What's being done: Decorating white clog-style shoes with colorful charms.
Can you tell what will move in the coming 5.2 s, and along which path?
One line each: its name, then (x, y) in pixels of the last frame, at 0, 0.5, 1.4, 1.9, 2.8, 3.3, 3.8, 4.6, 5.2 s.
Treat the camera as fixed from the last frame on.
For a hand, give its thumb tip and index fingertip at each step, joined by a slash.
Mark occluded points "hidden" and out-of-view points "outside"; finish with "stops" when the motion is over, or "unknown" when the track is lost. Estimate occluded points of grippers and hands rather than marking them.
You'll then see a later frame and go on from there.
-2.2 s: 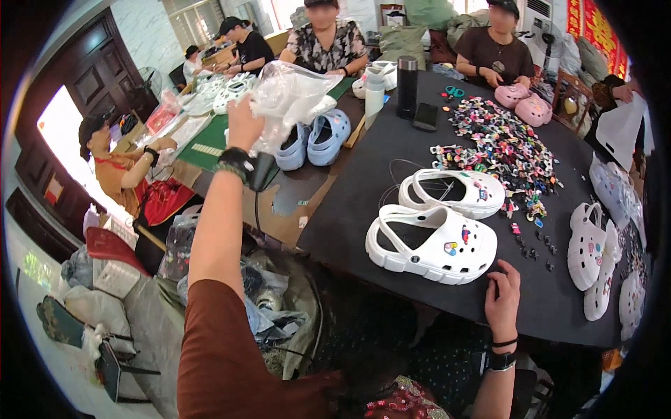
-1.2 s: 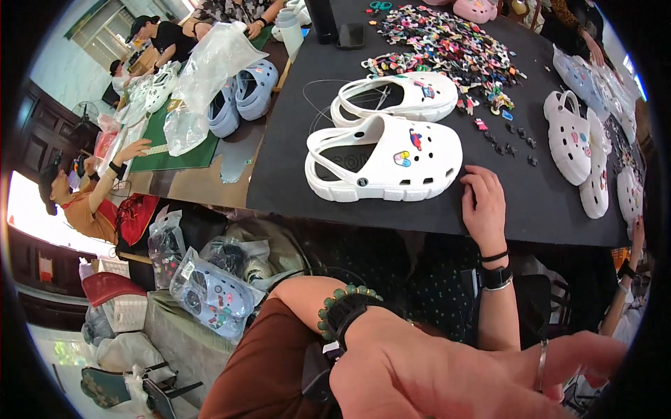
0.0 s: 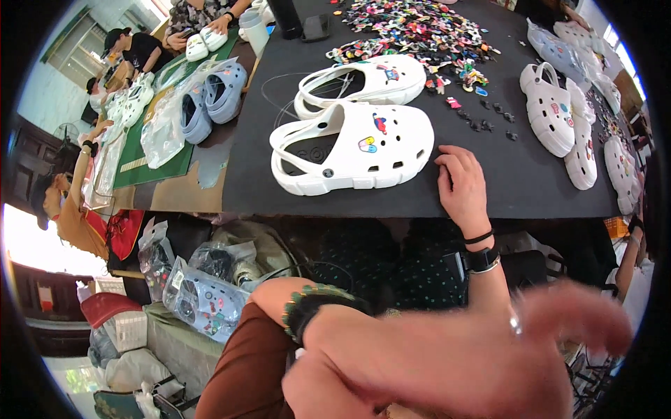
white clog with pill and orange text charms: (354, 149) (354, 149) (358, 147) (361, 149) (363, 150) (363, 150) (365, 160) (359, 168) (359, 169)
light pink charm: hidden hidden hidden hidden (465, 107) (478, 101) (460, 119) (416, 146) (411, 160)
left hand: (397, 334)/(473, 305) (285, 133)/(302, 120) (363, 109)/(375, 118) (368, 109)/(368, 115) (370, 108)/(375, 116) (369, 116)/(376, 123) (377, 140)/(387, 142) (382, 163)/(389, 149) (392, 183)/(396, 162)
right hand: (447, 170)/(445, 162) (444, 171)/(442, 163) (446, 108)/(458, 104) (444, 98)/(442, 89) (466, 114)/(464, 104) (472, 111)/(477, 104) (459, 125)/(455, 117) (417, 155)/(413, 142) (418, 163)/(418, 155)

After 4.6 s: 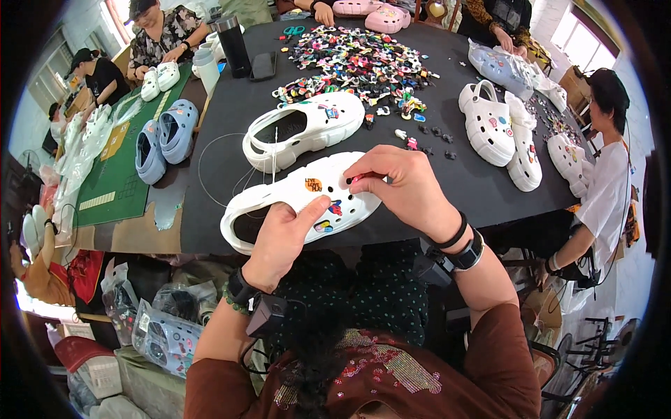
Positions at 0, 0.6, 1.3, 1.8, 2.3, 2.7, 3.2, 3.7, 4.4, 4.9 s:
white clog with pill and orange text charms: (304, 203) (303, 204) (307, 210) (309, 212) (307, 194) (301, 188) (307, 186) (306, 186) (313, 186) (313, 186)
light pink charm: (353, 180) (350, 193) (357, 200) (357, 203) (340, 167) (338, 153) stops
bright pink charm: (412, 142) (412, 142) (412, 142) (412, 142) (412, 142) (412, 142) (412, 142) (412, 142) (411, 134) (410, 129)
left hand: (324, 198)/(330, 184) (334, 216)/(337, 195) (352, 227)/(348, 197) (349, 237)/(340, 201) (322, 176)/(332, 173) (282, 146)/(276, 143) (302, 124)/(283, 138) (300, 105)/(301, 121) (310, 109)/(314, 111) (320, 115)/(324, 114)
right hand: (356, 187)/(351, 177) (357, 195)/(357, 187) (367, 200)/(369, 193) (363, 203)/(355, 172) (347, 177)/(343, 153) (341, 178)/(352, 145) (345, 182)/(356, 145) (340, 185)/(350, 144) (394, 142)/(404, 133) (406, 132)/(414, 131)

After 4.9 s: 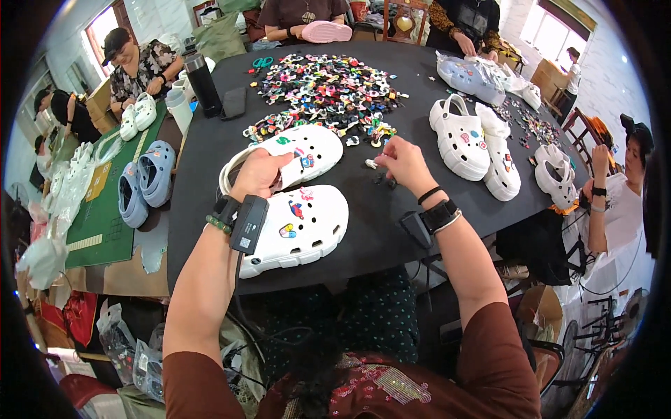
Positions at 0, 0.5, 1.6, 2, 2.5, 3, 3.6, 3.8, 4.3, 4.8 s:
bright pink charm: (382, 157) (324, 140) (316, 153) (313, 155) (316, 159) (313, 156) (310, 153) (307, 152) stops
left hand: (290, 153)/(295, 151) (299, 159)/(303, 149) (300, 168)/(304, 157) (305, 156)/(310, 152) (306, 164)/(311, 156) (299, 159)/(305, 153) (301, 161)/(307, 154) (297, 159)/(302, 151) stops
right hand: (378, 160)/(387, 158) (325, 146)/(328, 139) (316, 158)/(317, 125) (314, 161)/(322, 126) (311, 163)/(322, 130) (317, 162)/(324, 145) (313, 156)/(324, 125) (306, 154)/(322, 122) (309, 150)/(317, 125) (308, 151)/(317, 127)

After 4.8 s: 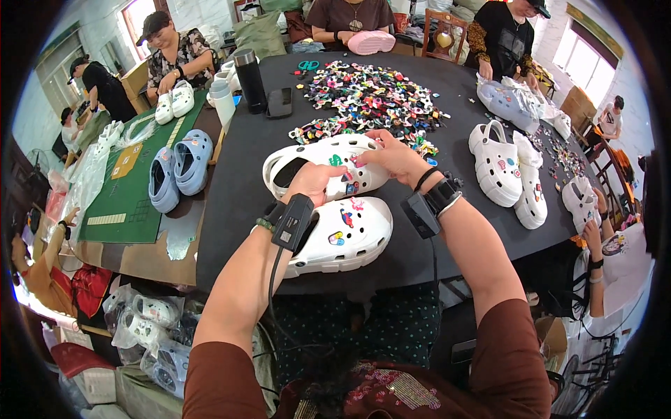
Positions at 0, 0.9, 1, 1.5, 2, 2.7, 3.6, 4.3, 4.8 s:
white clog with pill and orange text charms: (333, 236) (333, 236) (333, 236) (333, 236) (333, 236) (322, 228) (325, 234) (333, 239) (343, 209)
left hand: (347, 168)/(349, 159) (347, 168)/(349, 164) (347, 166)/(349, 163) (319, 152)/(322, 154) (223, 164)/(226, 156) (275, 215)/(294, 167) (290, 216)/(286, 200) (297, 221)/(293, 206) (236, 244)/(230, 230)
right hand: (357, 161)/(365, 138) (357, 164)/(368, 140) (358, 163)/(368, 140) (359, 155)/(378, 152) (397, 188)/(402, 174) (415, 221)/(416, 212) (416, 222)/(417, 214) (338, 235)/(313, 207) (370, 192)/(360, 172)

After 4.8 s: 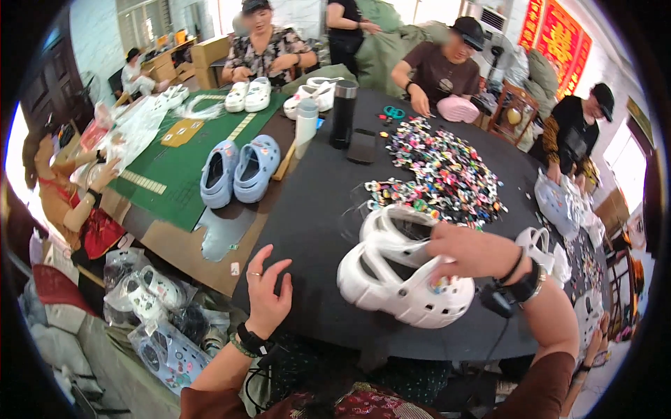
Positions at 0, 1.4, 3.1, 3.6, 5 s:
white clog with pill and orange text charms: (407, 287) (455, 149) (465, 159) stops
white clog with green dollar charm: (407, 234) (482, 150) (494, 160) stops
white clog with red cross charm: (535, 249) (535, 249) (533, 254) (454, 264) (359, 290)
white clog stuffed with paper: (559, 267) (559, 267) (546, 297) (507, 236) (381, 235)
left hand: (288, 278)/(287, 263) (287, 286)/(289, 276) (283, 278)/(284, 270) (286, 274)/(288, 265) (355, 289)/(353, 276)
right hand: (435, 279)/(431, 257) (455, 165)/(456, 150) (538, 270)/(547, 248) (481, 263)/(473, 241) (393, 325)/(410, 299)

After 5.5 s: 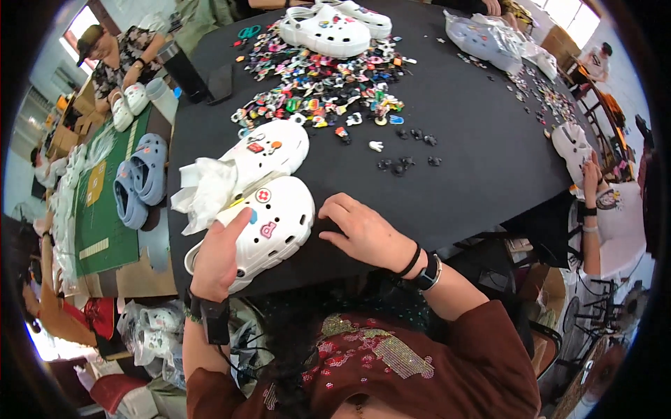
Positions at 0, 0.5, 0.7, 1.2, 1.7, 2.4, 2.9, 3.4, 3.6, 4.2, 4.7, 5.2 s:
white clog with red cross charm: (258, 230) (259, 232) (257, 232) (259, 231) (255, 237) (255, 243) (252, 245) (258, 232) stops
white glove-shaped charm: (376, 146) (376, 146) (375, 145) (362, 154) (282, 221) (278, 224) (283, 226) (283, 208) (275, 205) stops
black-and-white round charm: hidden hidden hidden hidden hidden hidden hidden hidden hidden hidden (384, 90) (385, 121)
left hand: (247, 210)/(251, 201) (247, 219)/(250, 207) (245, 216)/(249, 207) (254, 213)/(260, 204) (261, 226)/(269, 211) (265, 234)/(274, 221) (271, 246)/(271, 227) (253, 225)/(256, 211) (247, 222)/(248, 210) (249, 222)/(249, 209) (252, 220)/(255, 211) (253, 218)/(256, 210)
right hand: (326, 234)/(325, 213) (396, 167)/(401, 159) (380, 147)/(385, 137) (370, 154)/(372, 148) (297, 221)/(293, 216) (293, 211)/(284, 195) (292, 226)/(259, 177) (298, 216)/(291, 179) (360, 174)/(360, 166) (402, 113)/(402, 109) (385, 92)/(389, 88) (394, 127)/(392, 121)

